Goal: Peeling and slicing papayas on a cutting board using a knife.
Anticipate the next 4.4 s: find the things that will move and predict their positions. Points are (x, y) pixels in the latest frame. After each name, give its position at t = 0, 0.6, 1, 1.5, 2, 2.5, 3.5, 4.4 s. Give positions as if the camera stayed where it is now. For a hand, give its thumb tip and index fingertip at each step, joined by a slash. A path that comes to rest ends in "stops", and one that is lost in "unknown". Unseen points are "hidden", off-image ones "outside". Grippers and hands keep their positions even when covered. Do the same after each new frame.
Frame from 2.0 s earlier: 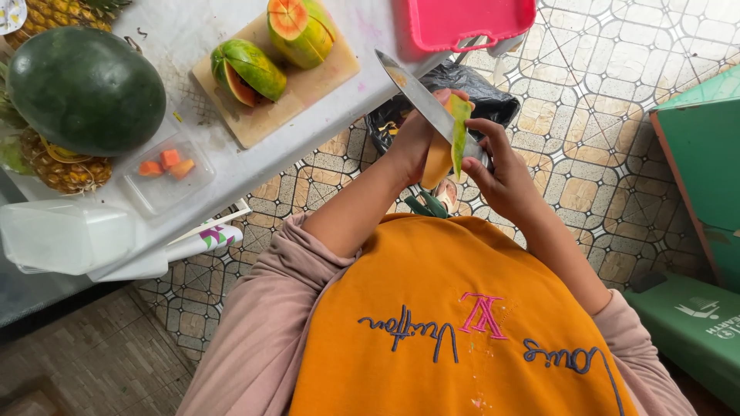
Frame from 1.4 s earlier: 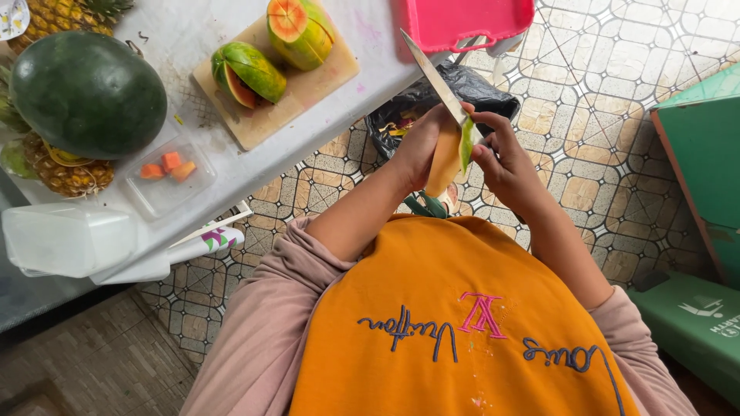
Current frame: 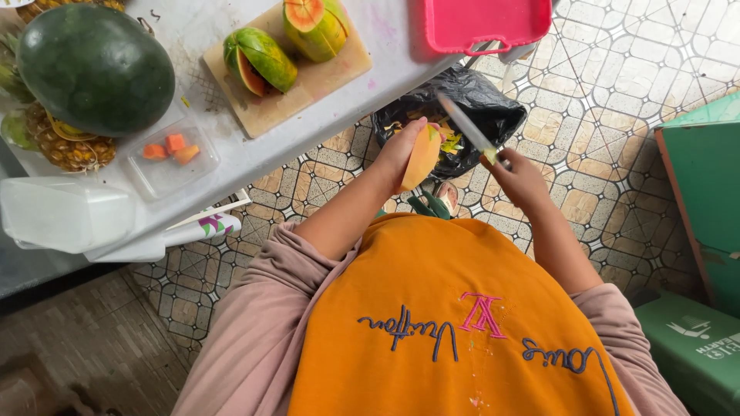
kitchen knife with black handle: (475, 135) (441, 131) (435, 133) (443, 115) (456, 106) (463, 104) (499, 137) (472, 137)
papaya slice: (422, 156) (427, 153) (431, 150) (432, 149) (443, 144) (441, 145) (438, 60) (444, 9)
left hand: (425, 120)/(440, 129) (425, 118)/(446, 118) (431, 107)/(451, 111) (438, 107)/(458, 112) (450, 117)/(474, 96) (450, 144)/(476, 100) (460, 57)/(442, 33) (270, 84)/(231, 59)
right hand: (482, 157)/(492, 160) (466, 163)/(464, 134) (462, 169)/(456, 134) (467, 155)/(467, 123) (478, 149)/(483, 120) (482, 146)/(484, 112) (502, 172)/(510, 144) (487, 161)/(485, 133)

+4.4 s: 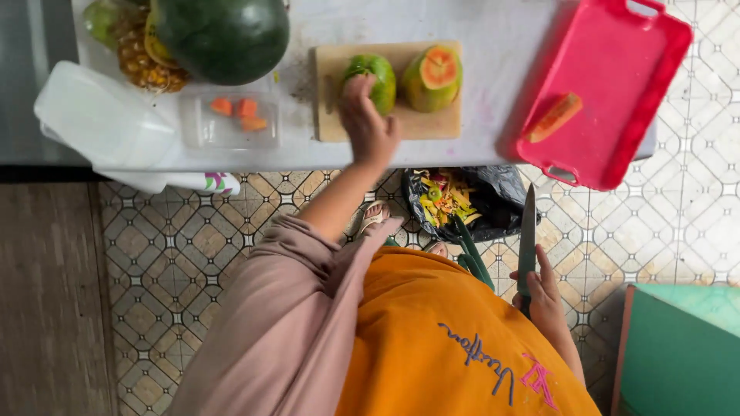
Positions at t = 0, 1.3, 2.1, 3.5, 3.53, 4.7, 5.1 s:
kitchen knife with black handle: (527, 245) (530, 236) (504, 261) (521, 278) stops
papaya slice: hidden (317, 107) (492, 214) (505, 231) (504, 231) (496, 237) (490, 241)
left hand: (385, 114)/(370, 79) (306, 106)/(297, 95) (498, 194)/(495, 192) (520, 209)/(526, 206) (520, 209)/(526, 206) (503, 217)/(513, 215) (501, 222)/(507, 219)
right hand: (533, 273)/(538, 246) (522, 259)/(517, 252) (502, 303)/(514, 278) (528, 321)/(530, 297) (528, 320)/(530, 297) stops

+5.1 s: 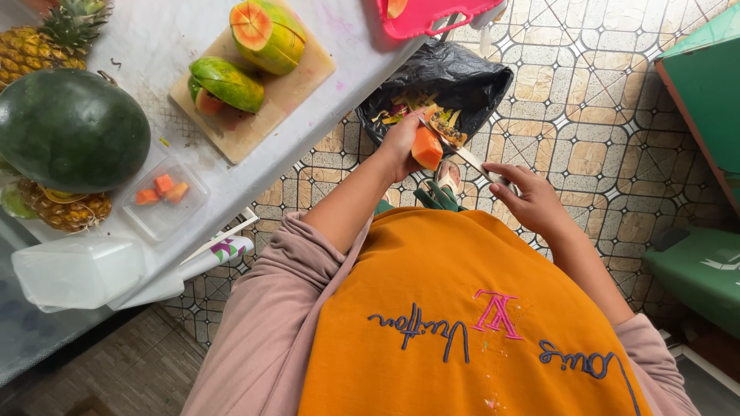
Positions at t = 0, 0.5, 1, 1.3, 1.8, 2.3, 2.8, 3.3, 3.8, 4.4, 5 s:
kitchen knife with black handle: (466, 155) (472, 148) (475, 118) (479, 135) (504, 102) (409, 161) (401, 153) (407, 146) (421, 119) (429, 115) (433, 110)
papaya slice: (427, 140) (428, 145) (439, 148) (438, 156) (454, 104) (432, 121) (427, 127) (433, 128) (437, 139) (434, 146) (433, 162)
left hand: (420, 117)/(428, 108) (425, 122)/(431, 136) (448, 123)/(452, 124) (449, 132)/(459, 132) (408, 86)/(427, 99) (419, 71)/(417, 89) (412, 80)/(410, 91) (432, 75)/(426, 81) (441, 79)/(440, 83) (427, 92)/(441, 95) (434, 118)/(444, 121)
right hand: (491, 181)/(485, 164) (492, 178)/(489, 161) (490, 141)/(485, 115) (484, 147)/(474, 125) (507, 136)/(503, 114) (430, 192)/(437, 146) (429, 183)/(434, 136) (434, 174)/(436, 137) (447, 163)/(451, 122) (454, 153)/(449, 113) (448, 140)/(444, 111)

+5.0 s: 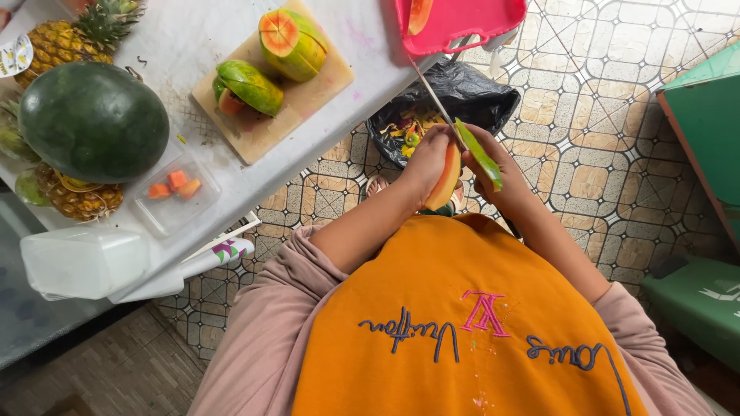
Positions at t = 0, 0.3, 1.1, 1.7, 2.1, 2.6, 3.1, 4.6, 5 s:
kitchen knife with black handle: (450, 122) (466, 141) (415, 168) (418, 157) (423, 138) (436, 131) (439, 134) (421, 151) (418, 140)
papaya slice: (445, 173) (412, 166) (420, 144) (431, 136) (438, 144) (433, 159) (437, 174) (426, 163) (426, 170)
left hand: (448, 131)/(457, 135) (410, 133)/(421, 140) (416, 103)/(427, 109) (423, 98)/(434, 97) (424, 105)/(440, 100) (432, 114)/(447, 115) (457, 133)/(473, 143) (412, 129)/(425, 126) (418, 133)/(434, 128)
right hand: (463, 152)/(460, 124) (478, 141)/(467, 148) (447, 194)/(439, 150) (447, 189)/(449, 148) (455, 174)/(455, 136) (460, 165)/(460, 128) (464, 166)/(461, 133) (445, 174)/(436, 144) (442, 162)/(434, 135)

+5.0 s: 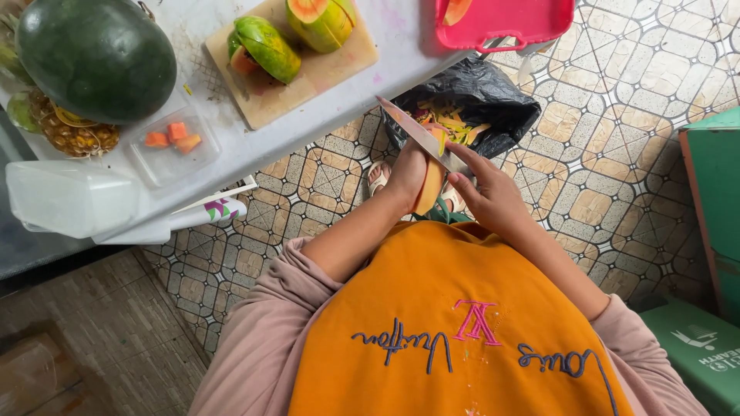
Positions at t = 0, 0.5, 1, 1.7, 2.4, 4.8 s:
kitchen knife with black handle: (429, 143) (435, 136) (443, 141) (499, 171) (544, 173) hidden
papaya slice: (431, 174) (430, 180) (399, 177) (392, 182) (424, 140) outside
left hand: (431, 135)/(448, 133) (427, 149)/(441, 150) (392, 141)/(411, 145) (385, 148)/(405, 150) (454, 125)/(439, 106) (234, 64)/(224, 44)
right hand: (450, 171)/(447, 140) (459, 171)/(454, 140) (471, 186)/(450, 168) (499, 177)/(492, 138) (545, 183)/(543, 161) unknown

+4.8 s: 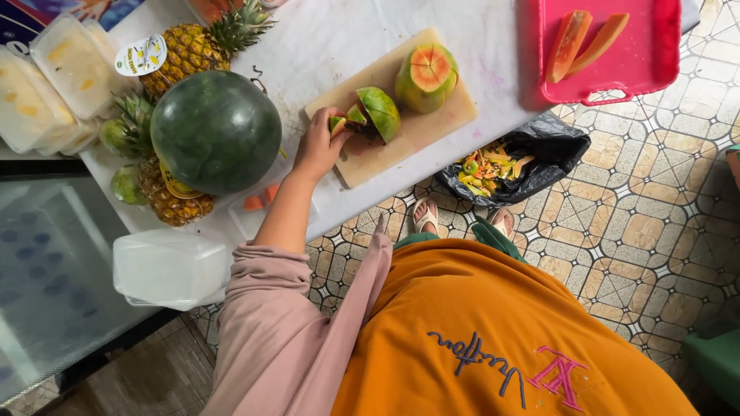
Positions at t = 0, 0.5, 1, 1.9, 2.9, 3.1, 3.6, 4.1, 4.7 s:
kitchen knife with black handle: hidden hidden hidden (639, 256) (646, 262) (643, 256) (647, 258) (647, 248) (629, 230)
papaya slice: (338, 125) (333, 140) (387, 185) (561, 203) (559, 202) (563, 203) (562, 205) (560, 208) (567, 214)
left hand: (348, 132)/(339, 115) (341, 144)/(329, 130) (375, 174)/(382, 176) (575, 178)/(554, 196) (561, 177)/(555, 189) (566, 177)/(557, 184) (564, 179)/(556, 179) (553, 185)/(548, 190) (565, 192)/(560, 207)

